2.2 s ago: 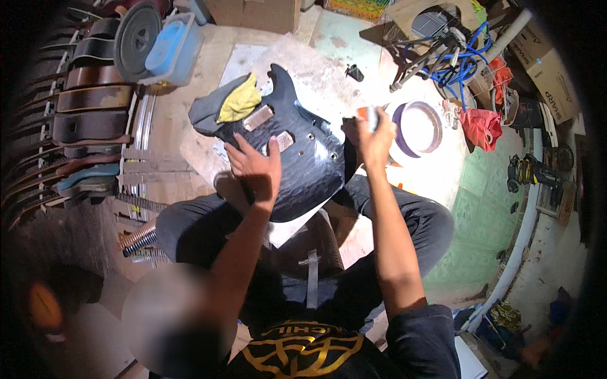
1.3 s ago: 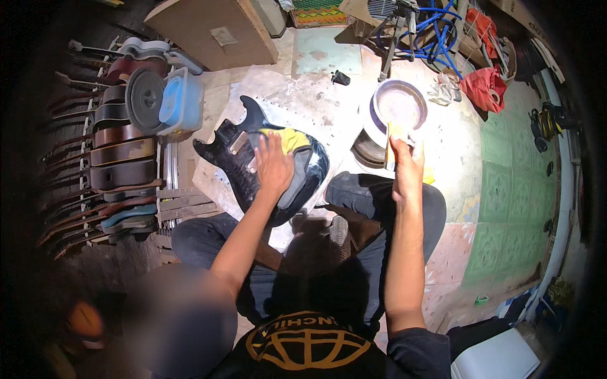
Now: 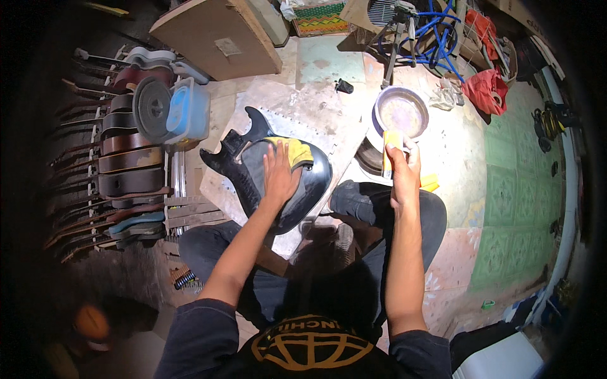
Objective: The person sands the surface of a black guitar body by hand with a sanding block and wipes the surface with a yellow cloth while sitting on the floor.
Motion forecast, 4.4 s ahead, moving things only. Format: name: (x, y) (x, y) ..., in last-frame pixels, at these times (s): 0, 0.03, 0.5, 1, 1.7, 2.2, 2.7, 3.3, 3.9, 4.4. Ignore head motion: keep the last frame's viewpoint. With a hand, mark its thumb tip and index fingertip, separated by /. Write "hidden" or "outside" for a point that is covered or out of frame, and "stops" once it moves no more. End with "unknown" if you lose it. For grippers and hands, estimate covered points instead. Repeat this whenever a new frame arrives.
yellow and grey cloth: (283, 161) (285, 160) (258, 137) (316, 174) (313, 166) (306, 194) (282, 140) (293, 210) (298, 161) (262, 120)
sanding block with orange sandpaper: (392, 152) (392, 153) (392, 156) (386, 152) (384, 152) (383, 152) (385, 152) (386, 151) (385, 156) (380, 158)
left hand: (299, 171)/(285, 145) (300, 168)/(288, 142) (275, 143)/(265, 120) (325, 196)/(329, 165) (327, 181)/(326, 152) (317, 216)/(326, 191) (297, 147)/(284, 124) (288, 214)/(289, 211) (308, 169)/(306, 143) (270, 116)/(256, 100)
right hand: (390, 146)/(397, 136) (390, 146)/(397, 137) (388, 150)/(397, 140) (381, 148)/(391, 137) (381, 148)/(390, 137) (380, 148)/(390, 137) (382, 147)/(391, 137) (380, 147)/(390, 136) (380, 151)/(390, 139) (373, 152)/(384, 140)

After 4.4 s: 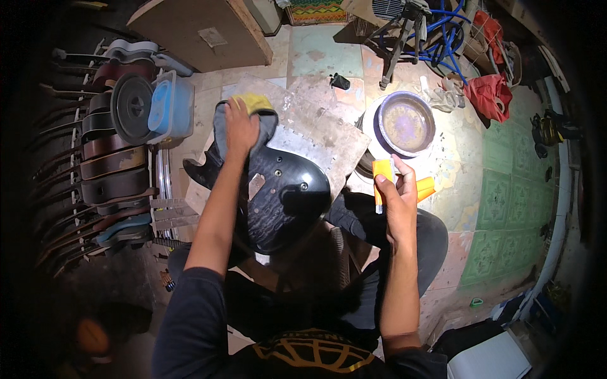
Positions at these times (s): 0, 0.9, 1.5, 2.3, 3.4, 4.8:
yellow and grey cloth: (247, 121) (197, 191) (200, 186) stops
left hand: (256, 117)/(239, 100) (215, 171)/(207, 170) (329, 182)/(303, 147) (317, 195)/(300, 160) (326, 199)/(304, 162) (339, 216)/(327, 185)

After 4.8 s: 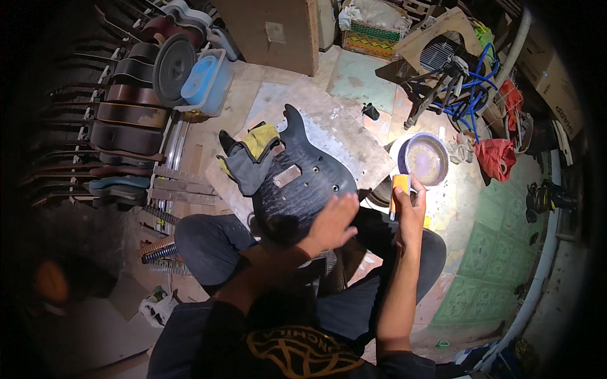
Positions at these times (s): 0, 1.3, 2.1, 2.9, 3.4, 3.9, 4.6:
sanding block with orange sandpaper: (400, 192) (402, 204) (404, 206) (397, 197) (396, 198) (399, 189) (337, 235)
left hand: (354, 225)/(352, 196) (352, 190)/(346, 160) (301, 127)/(269, 114) (345, 192)/(334, 163) (275, 113)/(248, 107) (361, 224)/(353, 198) (333, 238)/(335, 224)
right hand: (399, 189)/(409, 177) (400, 200)/(409, 185) (402, 201)/(410, 188) (394, 193)/(403, 179) (394, 194)/(403, 181) (397, 186)/(405, 173) (331, 239)/(342, 218)

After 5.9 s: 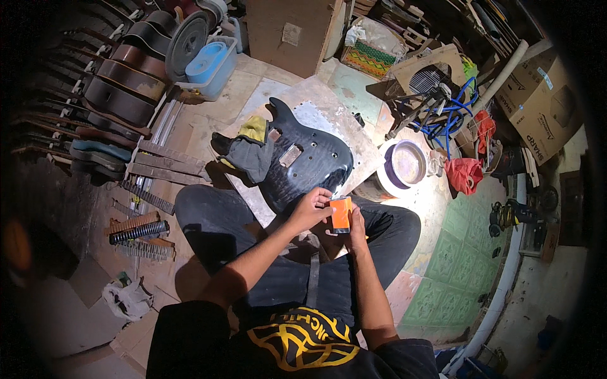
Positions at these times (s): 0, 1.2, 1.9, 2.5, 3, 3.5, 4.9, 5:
sanding block with orange sandpaper: (340, 214) (336, 213) (344, 215) (344, 218) (341, 217) (344, 216) (414, 166) (416, 165)
left hand: (333, 209)/(331, 196) (335, 207)/(330, 200) (337, 210)/(339, 199) (336, 217)/(341, 201) (335, 214)/(340, 201) (333, 212)/(334, 204) (304, 167)/(300, 154) (304, 164)/(300, 151)
right hand: (357, 207)/(340, 199) (349, 208)/(336, 200) (365, 208)/(343, 200) (363, 212)/(341, 207) (355, 209)/(340, 205) (358, 210)/(340, 204) (410, 171)/(420, 159) (411, 170)/(420, 158)

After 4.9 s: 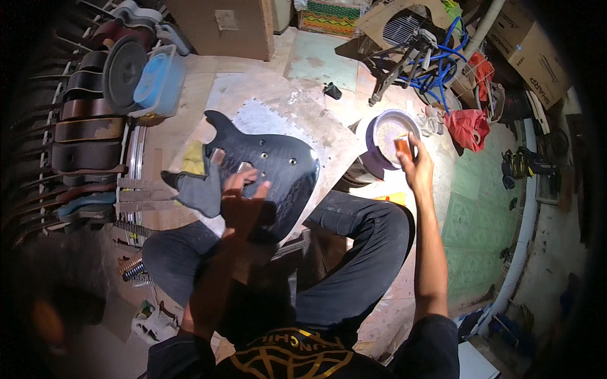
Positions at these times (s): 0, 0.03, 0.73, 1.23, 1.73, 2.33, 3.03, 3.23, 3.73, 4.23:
sanding block with orange sandpaper: (404, 147) (407, 143) (399, 139) (329, 178) (326, 172) (322, 175) (323, 191) (314, 207) (330, 159) (306, 210)
left hand: (262, 185)/(254, 172) (261, 181)/(252, 168) (217, 158)/(202, 151) (239, 164)/(221, 153) (245, 164)/(226, 155) (241, 163)/(224, 154) (247, 162)/(227, 154) stops
right hand: (399, 154)/(410, 135) (401, 151)/(411, 133) (400, 136)/(400, 133) (333, 185)/(336, 162) (322, 184)/(323, 167) (320, 190)/(318, 167) (320, 201)/(317, 181) (314, 207)/(312, 189) (324, 176)/(325, 156) (305, 209)/(306, 191)

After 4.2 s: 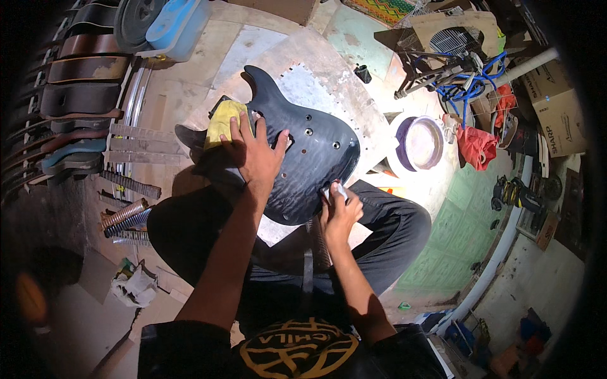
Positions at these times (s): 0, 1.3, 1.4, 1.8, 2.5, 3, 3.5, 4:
sanding block with orange sandpaper: (333, 192) (347, 142) (347, 136) (331, 177) (335, 185) (352, 139) (337, 186) (352, 143)
left hand: (283, 131)/(259, 116) (281, 127)/(254, 113) (280, 127)/(253, 114) (273, 140)/(246, 135) (276, 140)/(247, 136) (279, 140)/(250, 130) stops
right hand: (331, 191)/(338, 174) (341, 140)/(359, 132) (340, 134)/(359, 125) (326, 164)/(341, 156) (329, 172)/(345, 167) (341, 146)/(358, 142) (329, 176)/(345, 173) (341, 151)/(356, 148)

